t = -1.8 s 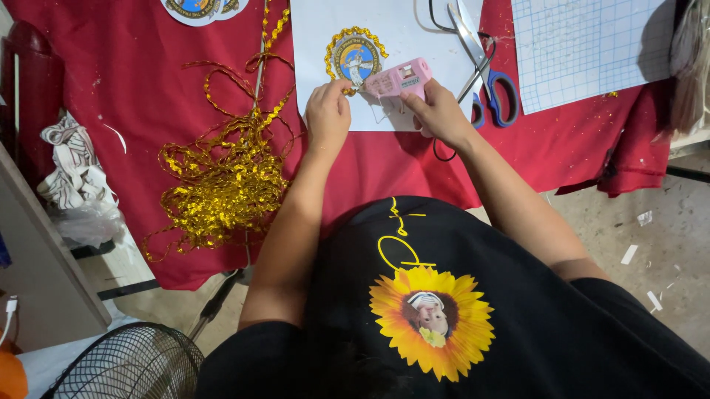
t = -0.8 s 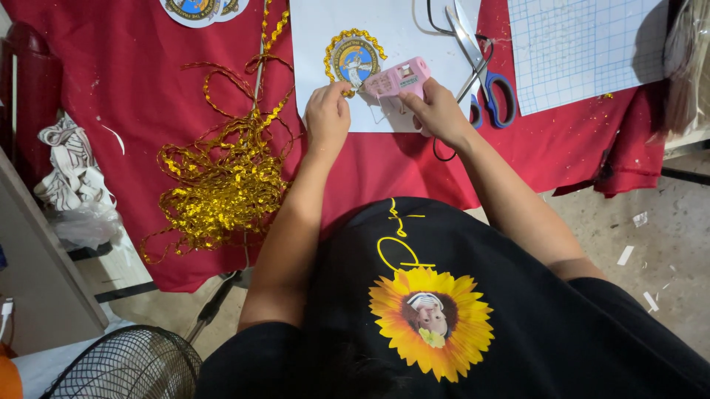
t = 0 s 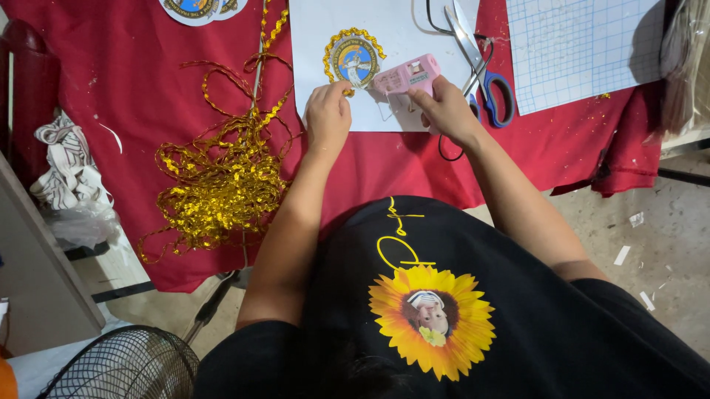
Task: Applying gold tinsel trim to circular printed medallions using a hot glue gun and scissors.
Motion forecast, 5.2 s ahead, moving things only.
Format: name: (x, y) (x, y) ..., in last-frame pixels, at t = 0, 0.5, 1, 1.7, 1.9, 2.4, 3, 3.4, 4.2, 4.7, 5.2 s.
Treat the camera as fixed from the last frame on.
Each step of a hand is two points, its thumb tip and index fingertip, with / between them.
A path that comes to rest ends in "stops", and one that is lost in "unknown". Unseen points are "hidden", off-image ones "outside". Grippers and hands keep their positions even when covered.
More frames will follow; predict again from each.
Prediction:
pink hot glue gun: (410, 76) (417, 74) (420, 73) (423, 71) (422, 70) (437, 61) (586, 80) (581, 73) stops
strand of gold tinsel trim: (347, 91) (347, 92) (348, 93) (348, 93) (348, 93) (348, 95) (355, 97) (350, 93) (354, 96) (361, 92) (362, 92)
left hand: (339, 96)/(347, 86) (340, 97)/(347, 85) (341, 97)/(347, 86) (340, 98)/(347, 87) (340, 98)/(347, 87) (341, 98)/(347, 86) (349, 98)/(353, 89) (350, 98)/(342, 88) (357, 111)/(352, 102) (358, 123)/(356, 101) (357, 124)/(357, 95)
right hand: (413, 90)/(419, 96) (418, 88)/(422, 92) (420, 87)/(424, 92) (423, 84)/(429, 92) (420, 85)/(429, 91) (432, 79)/(437, 78) (580, 102)/(574, 108) (478, 112)/(475, 113) (378, 95)/(369, 115) (374, 95)/(378, 94) (375, 88)/(382, 90)

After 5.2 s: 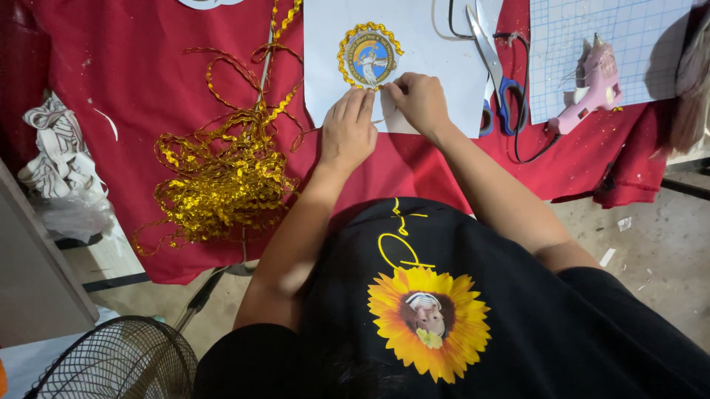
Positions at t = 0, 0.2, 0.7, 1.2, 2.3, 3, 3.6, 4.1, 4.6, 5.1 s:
strand of gold tinsel trim: (375, 89) (374, 88) (375, 88) (374, 87) (383, 83) (385, 81) stops
left hand: (369, 122)/(371, 92) (369, 121)/(371, 91) (369, 119)/(368, 91) (368, 117)/(368, 91) (373, 111)/(379, 85) stops
right hand: (388, 85)/(395, 87) (387, 83)/(395, 89) (386, 84)/(396, 90) (386, 83)/(397, 88) (393, 78)/(401, 78) (395, 79)/(399, 78) (392, 71)/(400, 67) (387, 73)/(401, 66) (432, 54)/(426, 65) (395, 102)/(389, 85)

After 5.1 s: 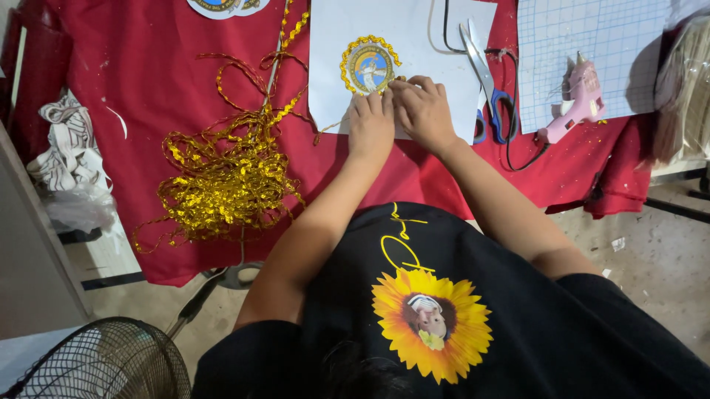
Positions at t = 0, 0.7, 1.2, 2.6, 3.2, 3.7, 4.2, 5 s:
pink hot glue gun: (582, 95) (582, 95) (582, 95) (615, 102) (610, 107) (611, 98) stops
round printed medallion with gold edging: (369, 68) (369, 68) (369, 68) (385, 66) (378, 80) (373, 85) (362, 95) (391, 81)
strand of gold tinsel trim: (392, 83) (388, 93) (394, 86) (408, 84) (370, 104) (376, 108) (378, 107) (397, 108)
left hand: (382, 116)/(382, 90) (376, 124)/(372, 118) (376, 123)/(374, 116) (406, 86)/(409, 76) (368, 67)/(362, 59) (370, 85)/(373, 74) (356, 91)/(360, 83) (393, 81)/(395, 72)
right hand: (398, 106)/(393, 90) (398, 113)/(397, 102) (388, 117)/(386, 110) (584, 125)/(610, 108) (596, 117)/(585, 132) (588, 100)/(595, 85) (417, 92)/(403, 71) (610, 144)/(603, 147)

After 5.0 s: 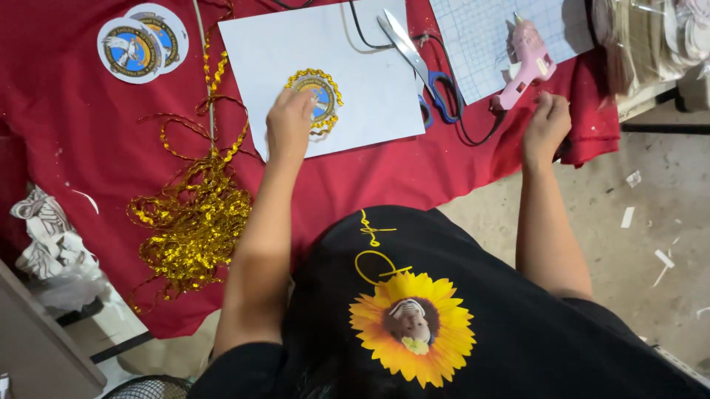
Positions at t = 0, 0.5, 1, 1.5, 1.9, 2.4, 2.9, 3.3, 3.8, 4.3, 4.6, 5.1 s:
pink hot glue gun: (528, 60) (520, 39) (409, 74) (355, 98) (355, 97) (357, 96) (362, 93) (367, 86) (369, 83) (507, 49) stops
strand of gold tinsel trim: (324, 125) (324, 108) (319, 118) (318, 119) (319, 118) stops
left hand: (309, 101)/(309, 92) (327, 119)/(314, 117) (316, 120)/(312, 117) (315, 122)/(309, 121) (315, 122)/(310, 121) (315, 123)/(310, 121) (315, 124)/(310, 122) (314, 123)/(310, 123) (315, 125)/(310, 124) (318, 127)/(311, 126) (325, 132)/(315, 132) (328, 140)/(321, 131)
right hand: (545, 92)/(541, 96) (505, 70)/(524, 55) (424, 93)/(424, 77) (371, 109)/(373, 108) (369, 107)/(372, 106) (370, 105)/(374, 106) (373, 103)/(377, 105) (376, 97)/(379, 98) (376, 96)/(379, 97) (512, 57)/(508, 59) (552, 69)/(557, 65) (362, 96)/(343, 73)

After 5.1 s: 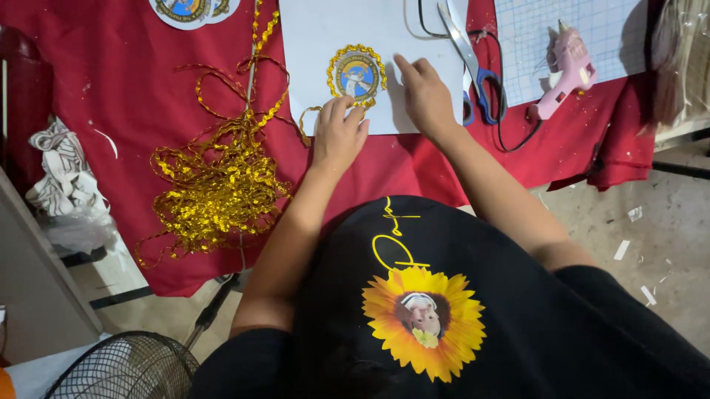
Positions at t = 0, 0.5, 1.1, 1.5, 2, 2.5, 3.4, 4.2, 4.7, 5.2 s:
strand of gold tinsel trim: (365, 104) (368, 104) (370, 102) (372, 97) (377, 93) (376, 92) (377, 87) (377, 83) stops
left hand: (366, 124)/(361, 113) (367, 122)/(365, 111) (372, 122)/(366, 122) (373, 128)/(371, 119) (366, 114)/(366, 100) (368, 116)/(368, 94) (369, 115)/(369, 92) (370, 113)/(372, 91) (371, 111)/(372, 85) (371, 113)/(370, 85)
right hand: (410, 85)/(397, 57) (416, 132)/(405, 120) (374, 108)/(380, 115) (373, 104)/(380, 112) (384, 98)/(389, 97) (388, 96)/(393, 90) (384, 82)/(394, 79) (385, 76)/(390, 72) stops

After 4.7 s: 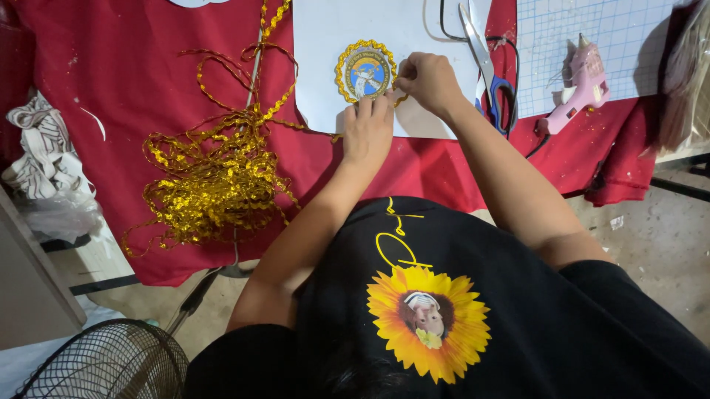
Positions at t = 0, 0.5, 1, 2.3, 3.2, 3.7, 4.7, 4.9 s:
round printed medallion with gold edging: (365, 72) (365, 72) (365, 72) (365, 72) (365, 72) (365, 72) (380, 61) (394, 63)
strand of gold tinsel trim: (393, 86) (392, 86) (390, 87) (398, 76) (398, 76) (398, 76) (419, 68) (433, 65)
left hand: (384, 117)/(388, 90) (383, 118)/(385, 90) (383, 118)/(385, 90) (377, 129)/(381, 105) (379, 133)/(382, 106) (352, 75)/(332, 50) (349, 83)/(343, 70) (361, 84)/(354, 71)
right hand: (400, 81)/(405, 76) (400, 82)/(405, 76) (394, 84)/(403, 75) (466, 71)/(464, 79) (448, 63)/(451, 56) (431, 73)/(423, 57) (443, 56)/(423, 57) (443, 53)/(436, 57)

